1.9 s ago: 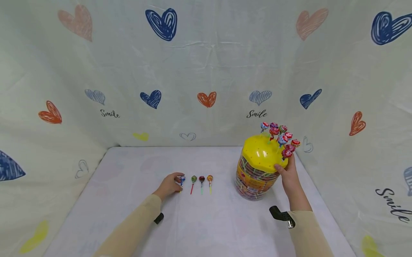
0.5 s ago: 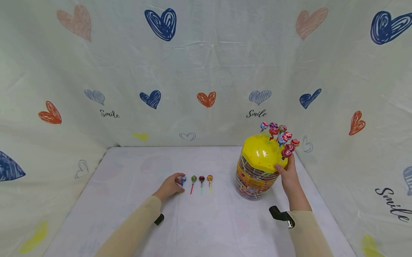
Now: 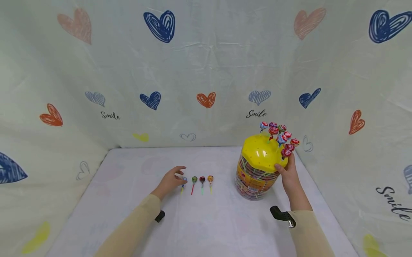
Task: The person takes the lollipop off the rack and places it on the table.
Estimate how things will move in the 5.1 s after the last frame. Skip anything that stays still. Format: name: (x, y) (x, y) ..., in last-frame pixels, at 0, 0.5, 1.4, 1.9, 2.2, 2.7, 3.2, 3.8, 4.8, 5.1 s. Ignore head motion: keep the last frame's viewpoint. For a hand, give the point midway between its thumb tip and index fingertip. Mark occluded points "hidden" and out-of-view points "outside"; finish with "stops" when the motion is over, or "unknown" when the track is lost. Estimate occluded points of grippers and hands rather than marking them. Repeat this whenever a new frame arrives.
dark pink lollipop: (285, 153) (285, 153) (285, 153) (285, 153) (285, 153) (287, 155) (287, 153) (288, 154) (272, 146) (248, 150)
left hand: (184, 176) (218, 166) (269, 151) (283, 153) (288, 155) (290, 159) (287, 157) (289, 156) (272, 147) (248, 149)

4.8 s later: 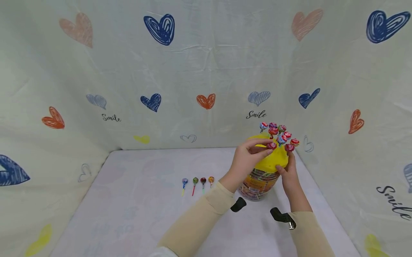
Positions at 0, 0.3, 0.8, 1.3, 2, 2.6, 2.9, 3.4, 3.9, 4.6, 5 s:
dark pink lollipop: (272, 146) (248, 150) (219, 161) (191, 167) (174, 178) (173, 182) stops
left hand: (272, 147) (248, 149) (221, 159) (191, 168) (172, 178) (172, 183) (174, 184) (173, 183) (173, 182) (196, 157) (222, 147)

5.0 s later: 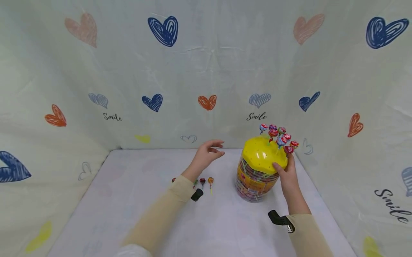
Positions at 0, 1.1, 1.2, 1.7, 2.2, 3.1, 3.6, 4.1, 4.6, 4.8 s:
blue lollipop: (263, 128) (263, 128) (263, 128) (263, 129) (251, 122) (220, 177) (212, 191) (210, 197) stops
left hand: (223, 148) (264, 133) (265, 133) (266, 133) (253, 126) (220, 179) (212, 193) (209, 201) (211, 203) (211, 204)

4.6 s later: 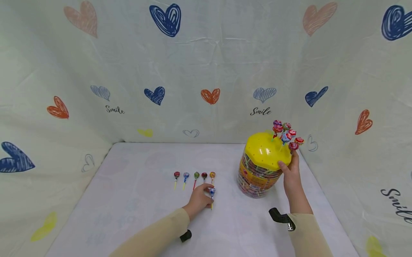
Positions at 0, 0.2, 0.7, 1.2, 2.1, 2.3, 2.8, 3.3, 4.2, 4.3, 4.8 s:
left hand: (212, 197) (212, 198) (212, 198) (213, 199) (218, 184) (230, 172) (252, 152) (271, 135) (284, 136) (284, 136) (276, 130)

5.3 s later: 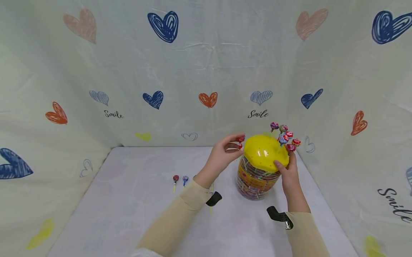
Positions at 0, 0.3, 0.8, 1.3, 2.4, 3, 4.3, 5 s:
red lollipop with green stick: (241, 142) (228, 156) (212, 171) (206, 185) (203, 196) stops
left hand: (242, 144) (229, 158) (213, 174) (206, 188) (203, 200) (203, 202) (203, 201) (225, 163)

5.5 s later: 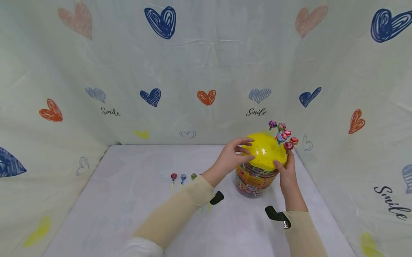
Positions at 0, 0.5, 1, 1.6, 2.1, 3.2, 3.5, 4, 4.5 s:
blue lollipop: (281, 138) (281, 138) (281, 139) (278, 133) (244, 147) (194, 181) (190, 188) (191, 194) (190, 195)
left hand: (253, 149) (277, 146) (285, 147) (281, 139) (246, 150) (194, 182) (190, 190) (190, 197) (190, 199)

